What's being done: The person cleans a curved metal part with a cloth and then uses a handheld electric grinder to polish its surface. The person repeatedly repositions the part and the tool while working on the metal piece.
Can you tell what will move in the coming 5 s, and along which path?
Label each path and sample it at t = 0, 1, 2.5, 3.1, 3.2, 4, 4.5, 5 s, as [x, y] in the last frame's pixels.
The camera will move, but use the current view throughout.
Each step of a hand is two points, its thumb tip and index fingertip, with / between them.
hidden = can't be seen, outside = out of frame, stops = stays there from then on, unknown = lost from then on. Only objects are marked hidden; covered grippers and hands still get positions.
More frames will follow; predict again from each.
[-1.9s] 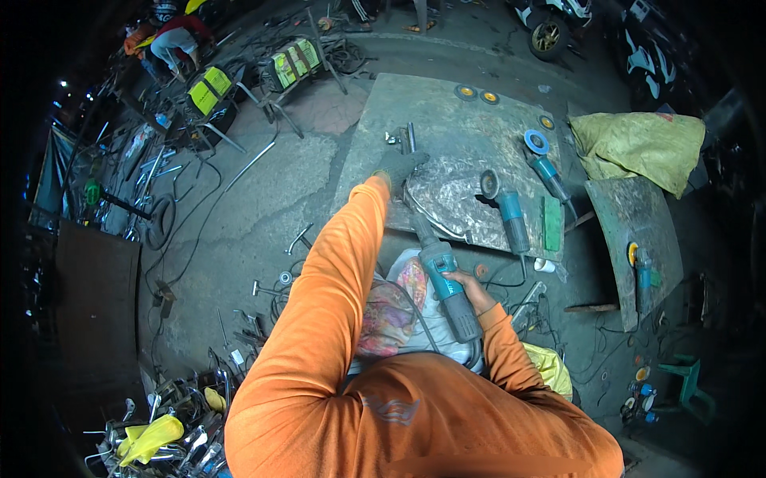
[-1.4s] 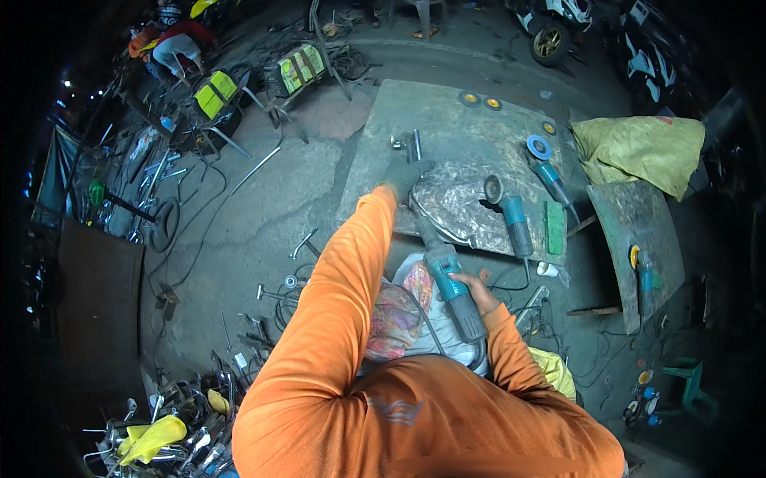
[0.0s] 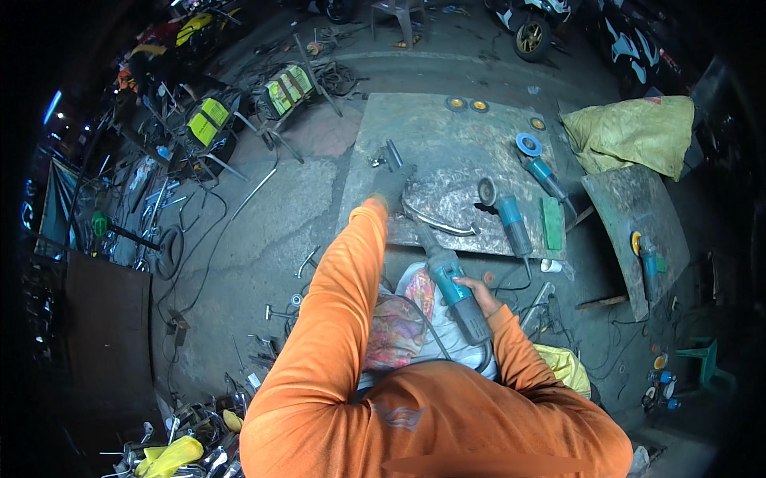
left hand: [412, 168]/[408, 175] [410, 173]/[407, 181] [397, 175]/[397, 186] [415, 167]/[408, 176] [417, 169]/[410, 176] [417, 167]/[408, 173] [412, 167]/[403, 177] [411, 170]/[404, 176]
right hand: [454, 277]/[442, 284] [451, 275]/[439, 282] [455, 271]/[441, 280] [469, 270]/[449, 281] stops

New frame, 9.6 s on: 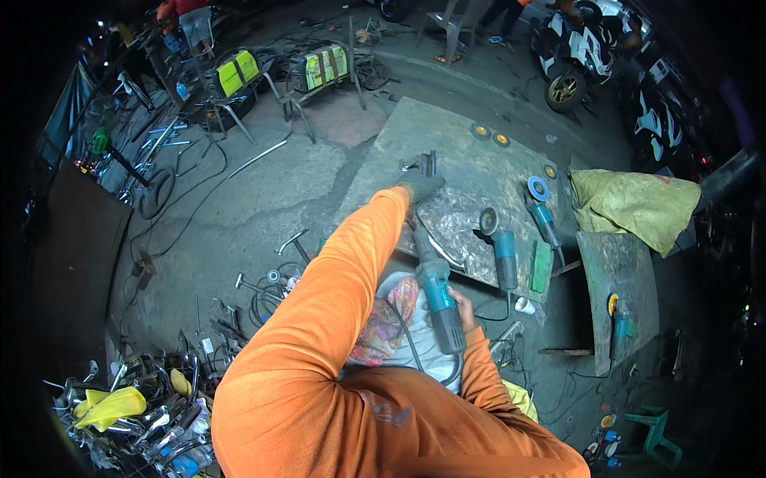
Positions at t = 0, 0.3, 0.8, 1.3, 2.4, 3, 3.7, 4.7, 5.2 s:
left hand: [442, 180]/[422, 183] [443, 179]/[421, 182] [444, 180]/[421, 183] [434, 179]/[420, 186] [436, 178]/[422, 183] [434, 177]/[415, 182] [433, 198]/[410, 187] [435, 252]/[432, 253] [437, 257]/[433, 253]
right hand: [449, 288]/[429, 292] [448, 288]/[429, 293] [447, 288]/[429, 292] [446, 289]/[428, 292] [455, 290]/[433, 290] [444, 285]/[434, 284] [450, 284]/[437, 287] [446, 276]/[428, 280] [443, 273]/[427, 279]

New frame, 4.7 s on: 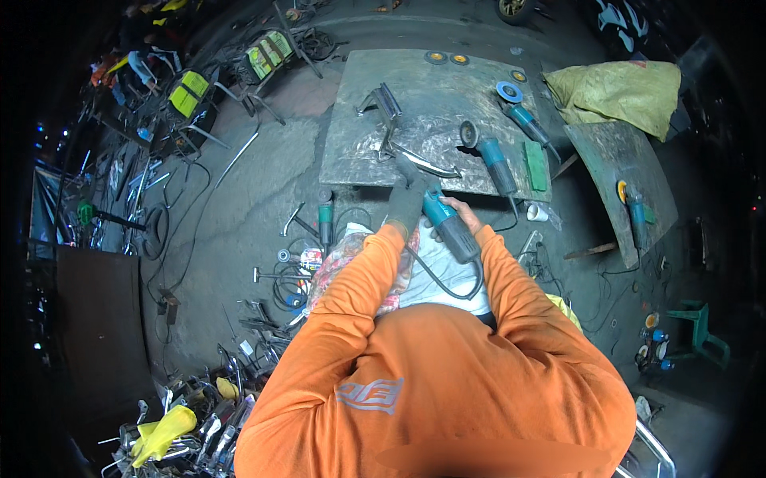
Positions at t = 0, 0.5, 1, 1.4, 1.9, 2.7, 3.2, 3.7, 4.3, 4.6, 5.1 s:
left hand: [422, 177]/[421, 180] [425, 180]/[422, 179] [426, 182]/[421, 177] [426, 183]/[420, 178] [419, 155]/[404, 152] [390, 103]/[384, 112] [388, 107]/[386, 114] [390, 106]/[386, 111] [382, 103]/[382, 115] [379, 104]/[377, 119] [378, 104]/[376, 117]

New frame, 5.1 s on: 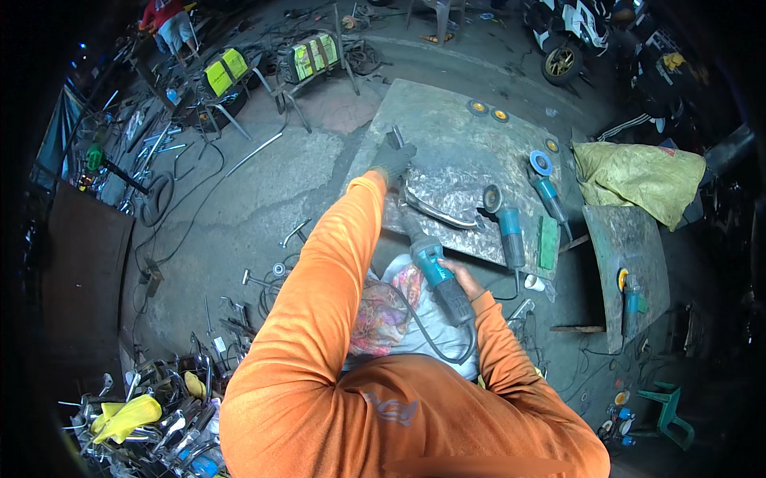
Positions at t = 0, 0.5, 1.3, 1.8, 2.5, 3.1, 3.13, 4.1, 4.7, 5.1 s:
teal straight electric grinder: [432, 265] [433, 266] [429, 266] [438, 270] [447, 281] [449, 286] [448, 285] [425, 278] [434, 270] [435, 262]
curved chrome metal bracket: [407, 195] [405, 192] [403, 192] [392, 170] [372, 202] [411, 167] [412, 171] [404, 178] [413, 186] [421, 178]
left hand: [413, 146]/[406, 158] [409, 146]/[404, 159] [403, 147]/[403, 157] [366, 138]/[367, 143] [383, 200]/[377, 193] [428, 173]/[426, 161] [427, 179]/[425, 166] [401, 179]/[407, 170] [414, 186]/[422, 182] [420, 183]/[431, 175]
right hand: [438, 259]/[429, 269] [439, 260]/[428, 271] [430, 261]/[420, 270] [442, 269]/[430, 275] [456, 284]/[441, 286] [456, 285]/[439, 289] [454, 288]/[438, 290] [430, 272]/[414, 279] [444, 264]/[424, 268] [450, 257]/[426, 266]

